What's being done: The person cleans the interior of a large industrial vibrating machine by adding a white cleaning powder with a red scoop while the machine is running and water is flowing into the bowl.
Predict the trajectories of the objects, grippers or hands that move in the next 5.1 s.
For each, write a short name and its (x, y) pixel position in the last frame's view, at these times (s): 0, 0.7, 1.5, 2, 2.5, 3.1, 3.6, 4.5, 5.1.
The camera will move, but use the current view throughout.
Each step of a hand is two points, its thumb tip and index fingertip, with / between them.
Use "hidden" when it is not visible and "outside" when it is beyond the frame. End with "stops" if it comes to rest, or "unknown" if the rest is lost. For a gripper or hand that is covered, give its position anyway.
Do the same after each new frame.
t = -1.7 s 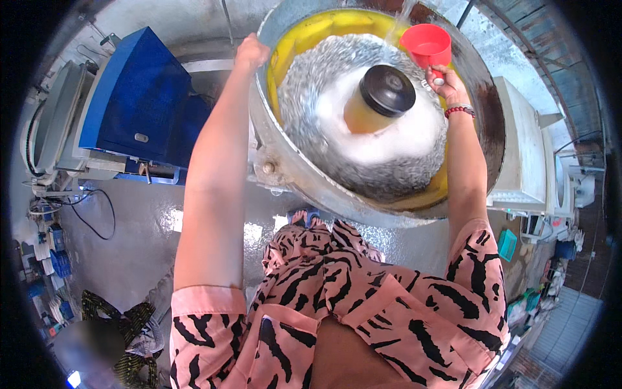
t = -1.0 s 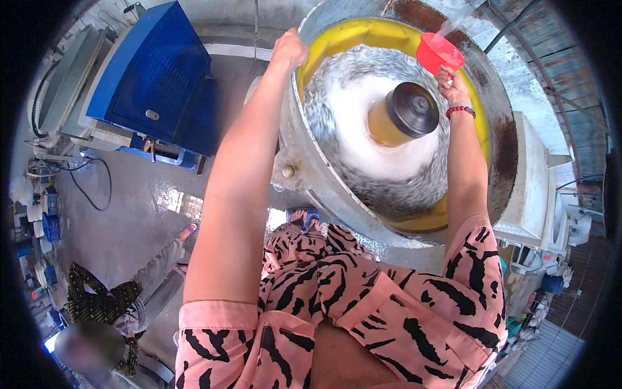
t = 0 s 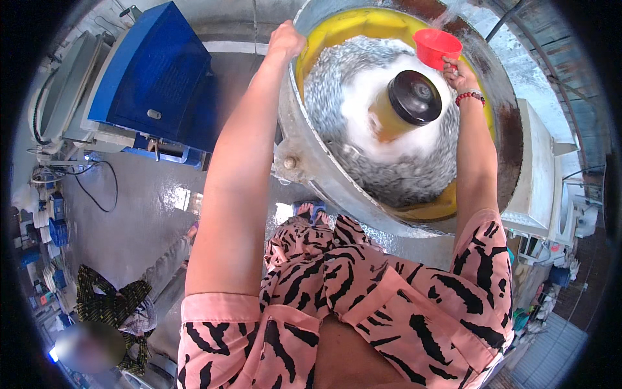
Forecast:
red plastic scoop: (438, 49) (438, 47) (444, 47) (442, 39) (463, 56) (486, 58) (443, 48) stops
right hand: (444, 57)/(446, 59) (442, 59)/(442, 60) (452, 53)/(455, 55) (451, 48)/(450, 50) (468, 75)/(470, 76) (502, 92)/(504, 77) (453, 53)/(455, 54) (462, 70)/(463, 53) (457, 54)/(459, 56)

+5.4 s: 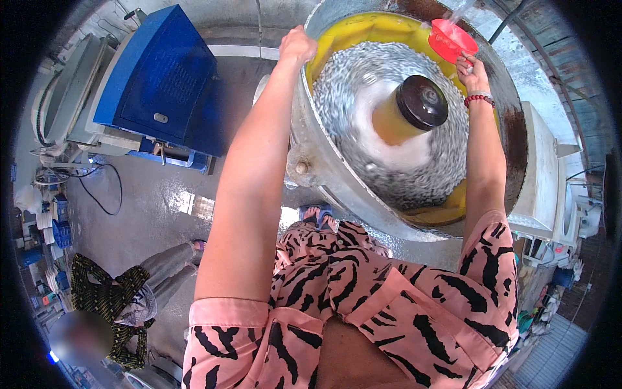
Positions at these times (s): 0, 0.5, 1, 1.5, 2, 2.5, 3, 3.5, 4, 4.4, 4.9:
red plastic scoop: (452, 42) (451, 52) (452, 44) (450, 36) (454, 53) (460, 40) (443, 36) (454, 52) (479, 98) (473, 88) (441, 46)
left hand: (307, 44)/(303, 31) (306, 44)/(301, 33) (306, 41)/(301, 31) (305, 45)/(301, 31) (307, 43)/(301, 31) (301, 42)/(296, 32) (306, 37)/(303, 33) (310, 38)/(308, 36) (296, 40)/(294, 31) (292, 38)/(291, 29) (301, 39)/(297, 29)
right hand: (462, 52)/(462, 53) (458, 71)/(460, 64) (462, 52)/(463, 55) (460, 43)/(463, 47) (456, 64)/(458, 63) (464, 57)/(466, 56) (453, 41)/(456, 44) (464, 59)/(465, 62) (492, 118)/(491, 109) (498, 116)/(495, 97) (455, 52)/(456, 53)

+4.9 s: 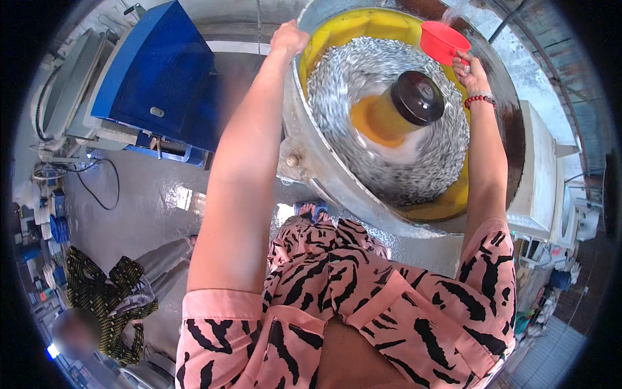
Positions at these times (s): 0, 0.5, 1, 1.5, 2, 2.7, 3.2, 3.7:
red plastic scoop: (443, 43) (444, 39) (465, 47) (439, 40) (457, 33) (493, 113) (557, 151) (467, 307)
left hand: (299, 34)/(295, 23) (300, 38)/(295, 24) (304, 29)/(302, 27) (300, 36)/(297, 26) (298, 36)/(298, 27) (282, 34)/(282, 23) (288, 34)/(287, 30) (287, 8)/outside
right hand: (458, 49)/(458, 51) (457, 47)/(457, 47) (476, 67)/(479, 58) (451, 48)/(454, 50) (471, 44)/(472, 49) (505, 151)/(504, 133) (516, 193)/(538, 183) (466, 303)/(465, 300)

